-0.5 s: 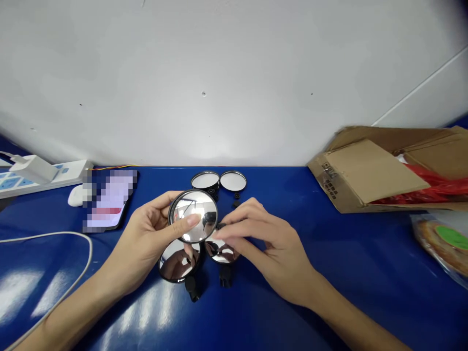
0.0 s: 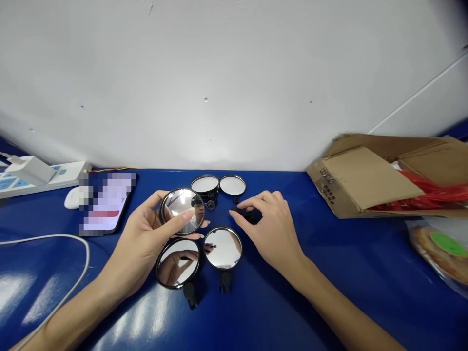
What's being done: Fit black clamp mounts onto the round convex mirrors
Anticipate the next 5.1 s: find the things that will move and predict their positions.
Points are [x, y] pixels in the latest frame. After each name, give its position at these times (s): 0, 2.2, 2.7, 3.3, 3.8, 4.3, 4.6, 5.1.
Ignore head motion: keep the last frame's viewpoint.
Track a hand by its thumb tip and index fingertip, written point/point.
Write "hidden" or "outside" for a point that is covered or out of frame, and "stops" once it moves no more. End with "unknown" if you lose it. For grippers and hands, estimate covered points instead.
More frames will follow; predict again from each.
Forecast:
round convex mirror with black rim: [182, 211] [179, 226] [180, 235] [182, 244] [187, 260] [196, 248] [230, 230] [225, 248]
black plastic clamp mount: hidden hidden [267, 238] [237, 242] [237, 254] [236, 258] [253, 255] [234, 282]
left hand: [198, 209]/[186, 205] [203, 224]/[195, 219] [210, 230]/[196, 228] [213, 244]/[205, 237] [211, 258]/[207, 262] [212, 246]/[202, 225] [185, 213]/[182, 205] [192, 221]/[192, 214]

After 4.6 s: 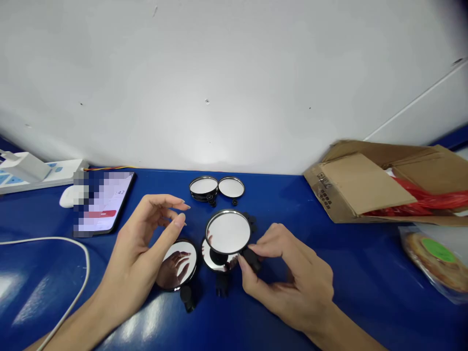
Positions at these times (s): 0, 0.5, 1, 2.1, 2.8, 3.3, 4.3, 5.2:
round convex mirror with black rim: [228, 232] [222, 251] stops
round convex mirror with black rim: [231, 187] [231, 187] [231, 187] [240, 191] [254, 186] [206, 240] [179, 222] [189, 245]
black plastic clamp mount: [251, 258] [231, 285] [225, 281] stops
black plastic clamp mount: hidden hidden hidden hidden hidden hidden [258, 231] [234, 244]
left hand: [184, 215]/[181, 206] [191, 223]/[190, 216] [192, 226]/[190, 216] [188, 225]/[190, 216] [191, 225]/[190, 221] [199, 224]/[209, 234] [201, 230]/[184, 217] [215, 252]/[203, 247]
right hand: [246, 253]/[252, 258] [230, 272]/[240, 292] [228, 278]/[238, 285] [251, 212]/[242, 205] [269, 202]/[264, 200] [240, 261]/[224, 267] [250, 231]/[257, 234] [232, 257]/[244, 244]

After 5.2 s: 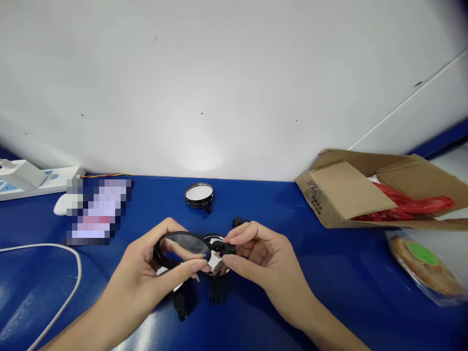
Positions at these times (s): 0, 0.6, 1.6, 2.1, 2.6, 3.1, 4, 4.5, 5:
round convex mirror with black rim: [182, 251] [189, 261] [187, 263] [192, 267] [195, 265] [243, 244] [253, 249] [254, 265] [254, 265]
black plastic clamp mount: [225, 249] [228, 256] [228, 264] [229, 259] [233, 257] [271, 252] [257, 285] [256, 297] [256, 297]
left hand: [207, 257]/[196, 253] [201, 266]/[200, 260] [211, 270]/[205, 232] [202, 277]/[204, 230] [204, 276]/[199, 224] [200, 251]/[202, 230] [195, 242]/[197, 232] [193, 241]/[195, 233] [192, 238]/[197, 223]
right hand: [224, 261]/[235, 248] [222, 268]/[238, 257] [218, 272]/[221, 261] [220, 264]/[220, 258] [225, 258]/[227, 255] [263, 236]/[267, 249] [251, 280]/[256, 283] [251, 248]/[262, 251] [246, 252]/[259, 254]

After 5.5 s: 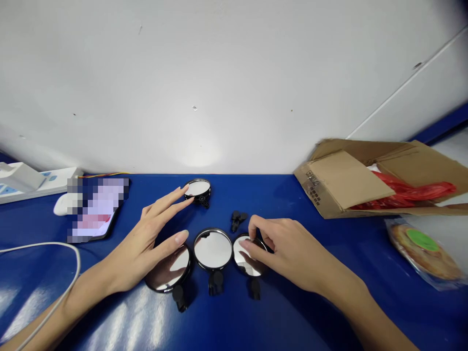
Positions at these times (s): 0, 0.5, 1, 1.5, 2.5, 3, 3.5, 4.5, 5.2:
round convex mirror with black rim: [197, 188] [195, 187] [184, 185] [192, 186] [211, 203] [231, 223] [211, 258] [187, 236] [188, 248]
black plastic clamp mount: hidden hidden hidden [243, 222] [244, 228] [246, 242] [251, 267] [228, 237] [224, 248]
left hand: [184, 231]/[193, 201] [185, 227]/[193, 199] [178, 219]/[188, 195] [175, 233]/[193, 202] [187, 264]/[210, 226] [193, 309]/[216, 247] [205, 267]/[212, 243] [200, 250]/[188, 242] [191, 251]/[196, 245]
right hand: [246, 240]/[259, 245] [247, 225]/[230, 223] [240, 227]/[230, 226] [239, 224]/[237, 222] [232, 224]/[227, 221] [247, 206]/[246, 237] [213, 261]/[224, 281] [223, 243]/[230, 234] [220, 252]/[233, 250]

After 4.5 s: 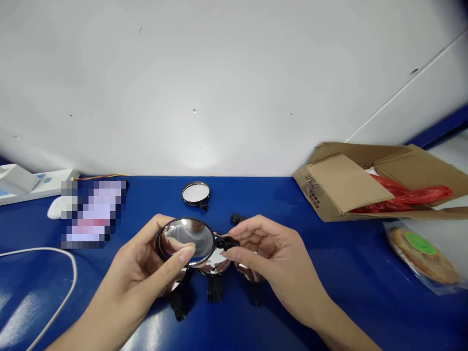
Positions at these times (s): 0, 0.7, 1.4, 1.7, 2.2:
round convex mirror with black rim: [186, 242] [187, 255] [190, 247] [191, 247] [192, 256]
black plastic clamp mount: [228, 243] [224, 254] [229, 247] [227, 261] [217, 288]
left hand: [200, 257]/[187, 248] [190, 257]/[196, 251] [201, 239]/[196, 220] [199, 241]/[194, 213] [195, 244]/[196, 221]
right hand: [223, 249]/[231, 240] [220, 259]/[233, 256] [223, 253]/[219, 247] [221, 276]/[221, 248] [218, 314]/[219, 251]

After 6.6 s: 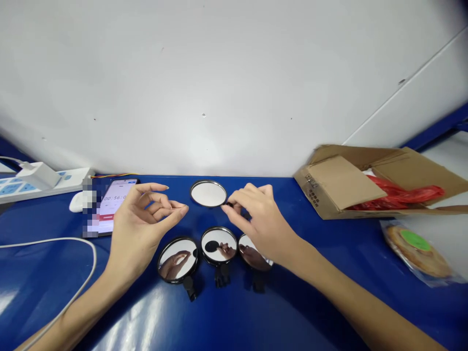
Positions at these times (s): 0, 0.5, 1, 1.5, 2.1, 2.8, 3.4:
round convex mirror with black rim: [208, 194] [188, 219] [183, 215] [192, 227] [194, 234] [198, 244] [198, 235]
black plastic clamp mount: hidden hidden [250, 214] [238, 217] [234, 228] [234, 238] [231, 236]
left hand: [188, 206]/[166, 190] [201, 217]/[191, 207] [198, 214]/[185, 208] [215, 226]/[196, 227] [214, 238]/[202, 229] [213, 245]/[208, 246] [219, 238]/[207, 215]
right hand: [224, 204]/[233, 216] [234, 216]/[237, 214] [243, 213]/[253, 218] [235, 219]/[232, 213] [228, 235]/[230, 219] [224, 246]/[226, 235] [222, 246]/[222, 235]

